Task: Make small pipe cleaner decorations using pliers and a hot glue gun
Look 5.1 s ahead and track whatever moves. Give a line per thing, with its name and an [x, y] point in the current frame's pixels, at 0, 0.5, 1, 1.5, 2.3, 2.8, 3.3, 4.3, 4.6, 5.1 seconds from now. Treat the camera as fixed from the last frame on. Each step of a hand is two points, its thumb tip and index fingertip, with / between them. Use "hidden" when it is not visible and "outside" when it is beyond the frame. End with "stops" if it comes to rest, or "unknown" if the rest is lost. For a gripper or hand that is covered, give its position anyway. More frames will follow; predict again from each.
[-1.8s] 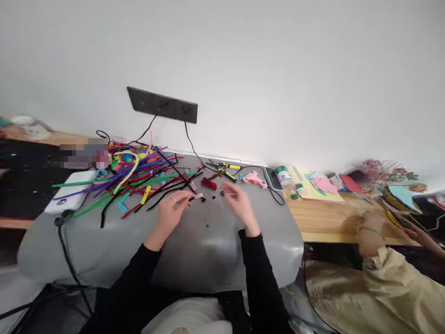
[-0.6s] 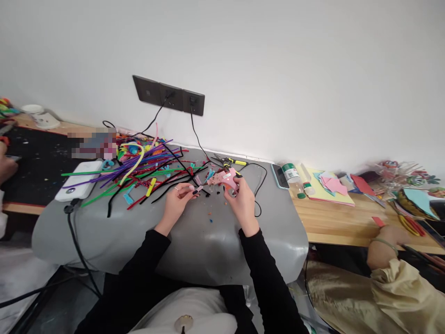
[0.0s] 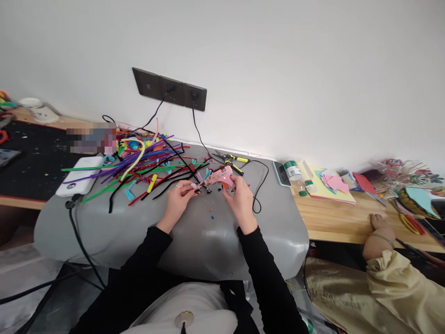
pink hot glue gun: [222, 176] [220, 175] [219, 174] [218, 174] [222, 172] [264, 170] [272, 182] stops
small pink pipe cleaner piece: [198, 186] [197, 185] [196, 186] [197, 186] [198, 185] [199, 186] [199, 185] [203, 194] [202, 193] [199, 198]
left hand: [197, 187]/[192, 185] [196, 187]/[192, 185] [196, 188]/[193, 185] [196, 188]/[193, 185] [197, 188]/[193, 185] [195, 188]/[193, 184] [195, 188]/[192, 184] [197, 199]/[198, 197] [195, 198]/[195, 194] [196, 201]/[200, 203]
right hand: [227, 187]/[229, 180] [226, 186]/[226, 180] [226, 185]/[225, 179] [226, 185]/[225, 179] [230, 181]/[230, 177] [262, 178]/[267, 175] [237, 172]/[239, 157] [199, 197]/[201, 193] [201, 196]/[200, 190] [197, 202]/[195, 195]

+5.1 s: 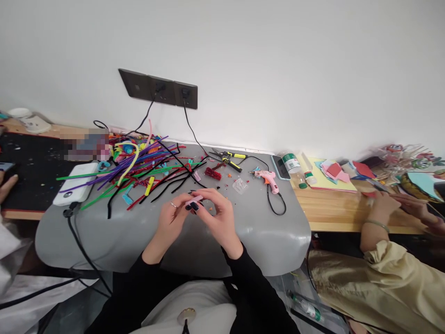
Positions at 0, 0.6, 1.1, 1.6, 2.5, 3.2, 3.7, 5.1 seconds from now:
yellow and black pliers: [229, 158] [229, 158] [229, 158] [229, 158] [233, 144] [220, 216] [219, 215] [215, 216]
small pink pipe cleaner piece: [195, 199] [193, 201] [190, 203] [189, 201] [178, 193] [199, 193] [203, 194] [200, 196]
left hand: [192, 202]/[198, 203] [190, 202]/[195, 203] [185, 203]/[187, 201] [182, 202]/[184, 202] [174, 197]/[173, 195] [196, 195]/[193, 195] [201, 198]/[197, 196] [198, 199]/[194, 197]
right hand: [193, 204]/[191, 196] [194, 205]/[195, 200] [194, 206]/[194, 203] [198, 195]/[200, 183] [242, 151]/[243, 142] [222, 233]/[225, 208] [217, 234]/[223, 209] [213, 233]/[217, 215]

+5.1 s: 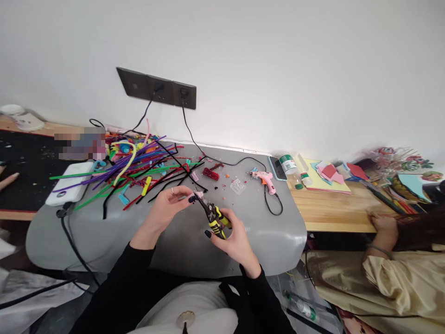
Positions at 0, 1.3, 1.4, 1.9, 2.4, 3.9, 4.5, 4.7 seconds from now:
yellow and black pliers: [213, 216] [232, 175] [228, 175] [221, 176] [217, 179] [229, 177] [208, 187] [208, 185]
small pink pipe cleaner piece: [198, 196] [236, 150] [227, 152] [213, 155] [206, 160] [229, 154] [192, 176] [192, 175]
left hand: [195, 199]/[191, 197] [211, 187]/[209, 178] [210, 187]/[208, 178] [212, 187]/[208, 178] [212, 187]/[209, 178] [214, 189]/[211, 180] [219, 198]/[217, 186] [221, 197]/[219, 185]
right hand: [211, 233]/[215, 214] [224, 180]/[231, 174] [220, 182]/[230, 174] [215, 184]/[225, 175] [214, 186]/[224, 175] [220, 184]/[229, 175] [208, 196]/[218, 175] [207, 196]/[220, 174]

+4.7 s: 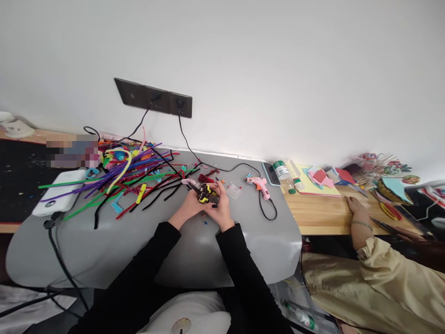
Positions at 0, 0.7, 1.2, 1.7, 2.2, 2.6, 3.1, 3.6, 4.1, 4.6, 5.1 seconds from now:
yellow and black pliers: [204, 192] [204, 189] [215, 184] [225, 184] [205, 196] [204, 194] [218, 182] [203, 188] [197, 194] [208, 215] [211, 221]
small pink pipe cleaner piece: [188, 182] [185, 180] [202, 162] [223, 163] [181, 185] [181, 181] [210, 159] [184, 173] [171, 182] [189, 188] [195, 192]
left hand: [217, 204]/[215, 191] [219, 199]/[215, 187] [219, 201]/[218, 180] [181, 181]/[184, 181] [178, 181]/[181, 183] [178, 181]/[181, 183] [178, 181]/[183, 182] [170, 178]/[175, 175] [168, 182]/[173, 183] [182, 187]/[187, 199] [192, 188]/[194, 200]
right hand: [203, 203]/[216, 180] [207, 198]/[209, 185] [212, 197]/[216, 194] [217, 195]/[222, 193] [209, 202]/[214, 194] [208, 200]/[213, 192] [216, 195]/[221, 189] [208, 200]/[212, 191] [207, 208]/[207, 198] [212, 234]/[215, 232] [213, 243]/[209, 242]

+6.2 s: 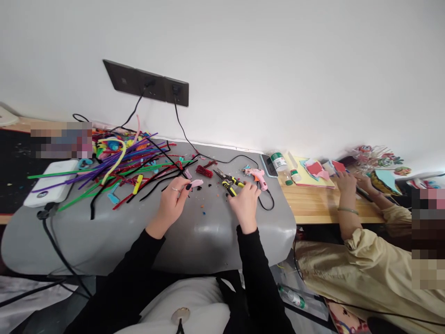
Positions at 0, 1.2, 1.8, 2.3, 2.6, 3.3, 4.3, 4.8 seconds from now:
small pink pipe cleaner piece: [196, 183] [201, 198] [205, 199] [206, 200] [209, 199] [209, 202] [200, 204] [198, 208]
left hand: [189, 185]/[191, 186] [195, 200]/[202, 199] [197, 201]/[204, 202] [203, 202]/[206, 203] [205, 203]/[211, 200] [206, 204]/[210, 206] [192, 205]/[198, 208] [197, 206]/[196, 211]
right hand: [231, 195]/[241, 184] [205, 199]/[205, 196] [209, 200]/[207, 201] [209, 199]/[208, 200] [212, 199]/[214, 199] [212, 200]/[216, 202] [205, 207]/[197, 206] [201, 212]/[197, 217]

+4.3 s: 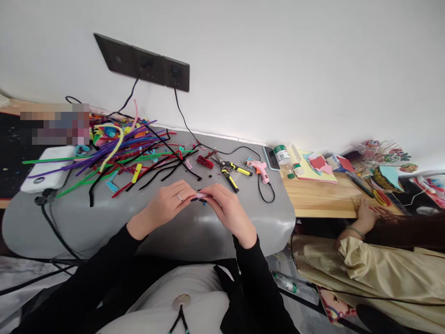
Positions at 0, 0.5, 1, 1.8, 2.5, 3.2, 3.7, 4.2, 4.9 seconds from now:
pink hot glue gun: [259, 167] [259, 167] [259, 167] [259, 167] [259, 167] [259, 167] [259, 167] [266, 163] [226, 173]
small pink pipe cleaner piece: [200, 195] [198, 199] [193, 220] [193, 201] [192, 200] [179, 184] [181, 181] [181, 184] [187, 175]
small pink pipe cleaner piece: [188, 164] [188, 164] [188, 164] [188, 164] [188, 164] [185, 165] [192, 184] stops
left hand: [191, 196]/[197, 200] [197, 198]/[196, 202] [190, 217]/[188, 225] [188, 196]/[179, 209] [189, 197]/[192, 202] [176, 184]/[178, 188] [177, 183]/[183, 179] [182, 184]/[186, 181] [187, 175]/[190, 177]
right hand: [205, 198]/[197, 197] [201, 203]/[197, 209] [197, 221]/[194, 228] [196, 203]/[199, 208] [197, 203]/[195, 211] [191, 162]/[190, 162] [225, 175]/[221, 170] [264, 171]/[271, 168] [229, 182]/[233, 179]

